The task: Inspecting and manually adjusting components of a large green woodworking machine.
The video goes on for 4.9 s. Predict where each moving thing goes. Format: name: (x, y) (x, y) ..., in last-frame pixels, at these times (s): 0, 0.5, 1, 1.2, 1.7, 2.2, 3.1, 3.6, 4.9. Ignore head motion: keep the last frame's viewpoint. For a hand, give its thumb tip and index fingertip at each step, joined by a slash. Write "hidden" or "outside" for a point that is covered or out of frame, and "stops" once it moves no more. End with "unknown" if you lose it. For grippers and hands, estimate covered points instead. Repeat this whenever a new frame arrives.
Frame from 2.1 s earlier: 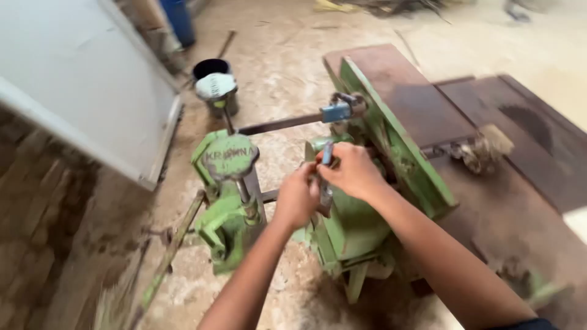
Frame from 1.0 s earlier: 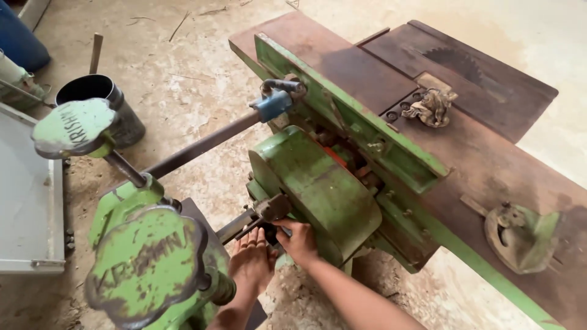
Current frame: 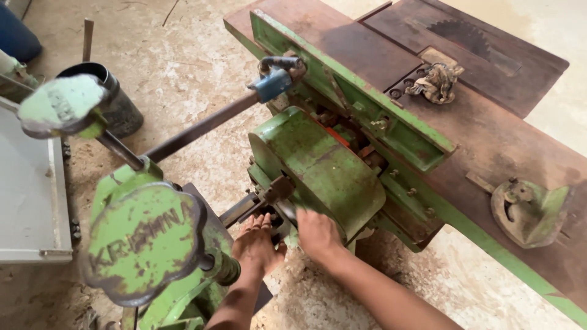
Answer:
blue-handled paintbrush: (288, 213) (294, 221) (293, 208) (293, 205) (307, 216) (296, 212) (290, 207) hidden hidden
right hand: (308, 226)/(304, 219) (308, 233)/(304, 229) (300, 222)/(302, 223) (300, 219)/(300, 216) (311, 231)/(313, 232) (311, 219)/(312, 219) (303, 217)/(304, 213) (302, 221)/(304, 220) (299, 225)/(299, 221)

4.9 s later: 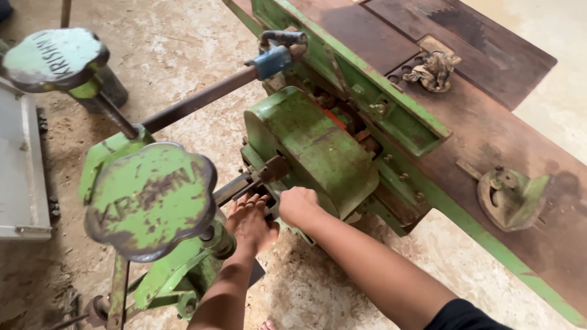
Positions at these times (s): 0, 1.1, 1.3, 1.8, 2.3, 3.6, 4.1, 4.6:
blue-handled paintbrush: hidden hidden hidden hidden (284, 196) (307, 234) (303, 222) (302, 219)
right hand: (290, 209)/(290, 206) (296, 209)/(294, 199) (297, 208)/(294, 199) (298, 207)/(295, 199) (298, 207)/(299, 209) (324, 233)/(322, 232) (319, 228)/(319, 230) (316, 226)/(316, 226)

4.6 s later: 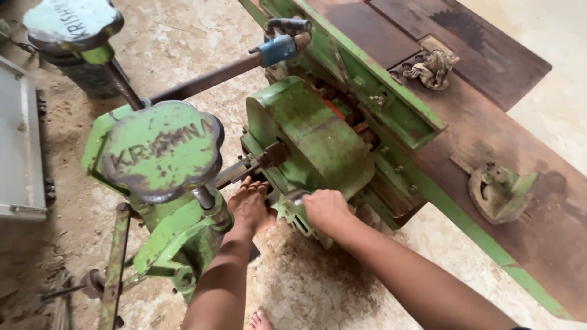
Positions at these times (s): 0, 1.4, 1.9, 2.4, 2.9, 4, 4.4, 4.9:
blue-handled paintbrush: (298, 199) (271, 172) (274, 189) (271, 188) (268, 188) (275, 167) stops
left hand: (267, 211)/(264, 183) (265, 201)/(257, 175) (264, 200)/(256, 174) (266, 201)/(259, 173) (262, 199)/(254, 168) (281, 186)/(278, 184) (284, 183)/(272, 181) (283, 189)/(264, 173)
right hand: (311, 206)/(312, 206) (284, 182)/(285, 185) (289, 197)/(289, 198) (321, 210)/(320, 206) (284, 187)/(283, 185) (289, 172)/(291, 171) stops

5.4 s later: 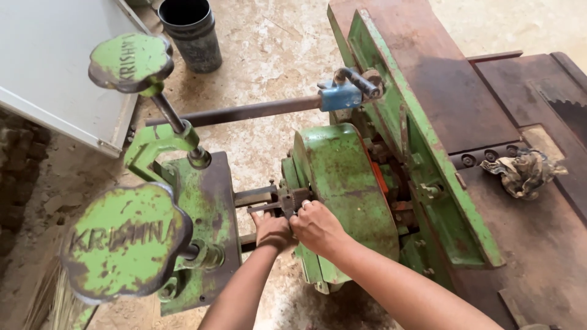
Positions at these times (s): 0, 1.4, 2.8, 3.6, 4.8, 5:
blue-handled paintbrush: (293, 218) (289, 214) (289, 214) (287, 223) (337, 178) (337, 178)
left hand: (295, 234)/(288, 230) (300, 237)/(281, 227) (292, 234)/(279, 219) (285, 224)/(270, 224) (276, 223)/(278, 224) (277, 230)/(280, 222)
right hand: (299, 227)/(303, 227) (300, 225)/(301, 225) (295, 234)/(299, 224) (297, 231)/(304, 230) (299, 222)/(297, 224) (289, 222)/(285, 218)

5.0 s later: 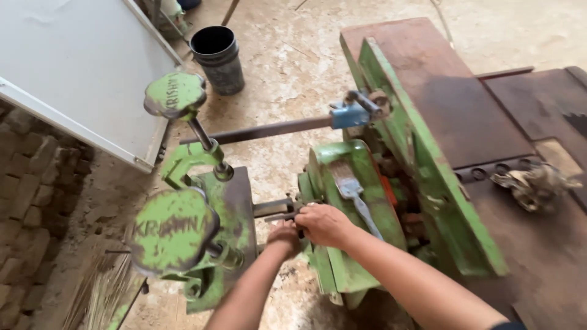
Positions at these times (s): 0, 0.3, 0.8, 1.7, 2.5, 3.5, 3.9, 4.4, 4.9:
left hand: (295, 239)/(297, 232) (301, 232)/(297, 224) (309, 235)/(302, 222) (311, 221)/(298, 209) (295, 223)/(293, 220) (307, 242)/(304, 231) (315, 246)/(301, 225) (312, 245)/(299, 229) (317, 229)/(307, 216)
right hand: (305, 229)/(302, 226) (291, 219)/(286, 206) (297, 217)/(292, 210) (299, 214)/(294, 206) (298, 215)/(296, 209) (297, 215)/(295, 210) (298, 217)/(295, 210) (297, 218)/(288, 203) (298, 215)/(295, 208)

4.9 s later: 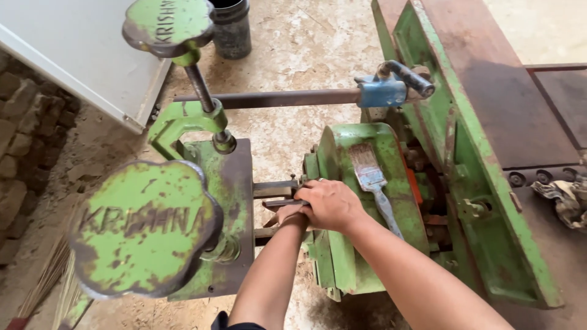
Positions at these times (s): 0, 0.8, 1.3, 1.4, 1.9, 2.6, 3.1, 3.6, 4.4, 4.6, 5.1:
left hand: (322, 224)/(312, 206) (314, 215)/(306, 202) (310, 210)/(307, 196) (308, 213)/(311, 199) (313, 196)/(319, 188) (328, 235)/(317, 233) (324, 248)/(299, 229) (278, 191)/(271, 185) (293, 165)/(287, 173) (296, 170)/(291, 173) (291, 177)/(285, 168)
right hand: (304, 209)/(302, 199) (303, 206)/(301, 198) (300, 204)/(301, 198) (299, 202)/(302, 198) (303, 200)/(302, 197) (303, 205)/(300, 199) (305, 211)/(299, 205) (315, 165)/(303, 162) (314, 162)/(305, 162) (312, 159)/(302, 160) (312, 209)/(300, 175)

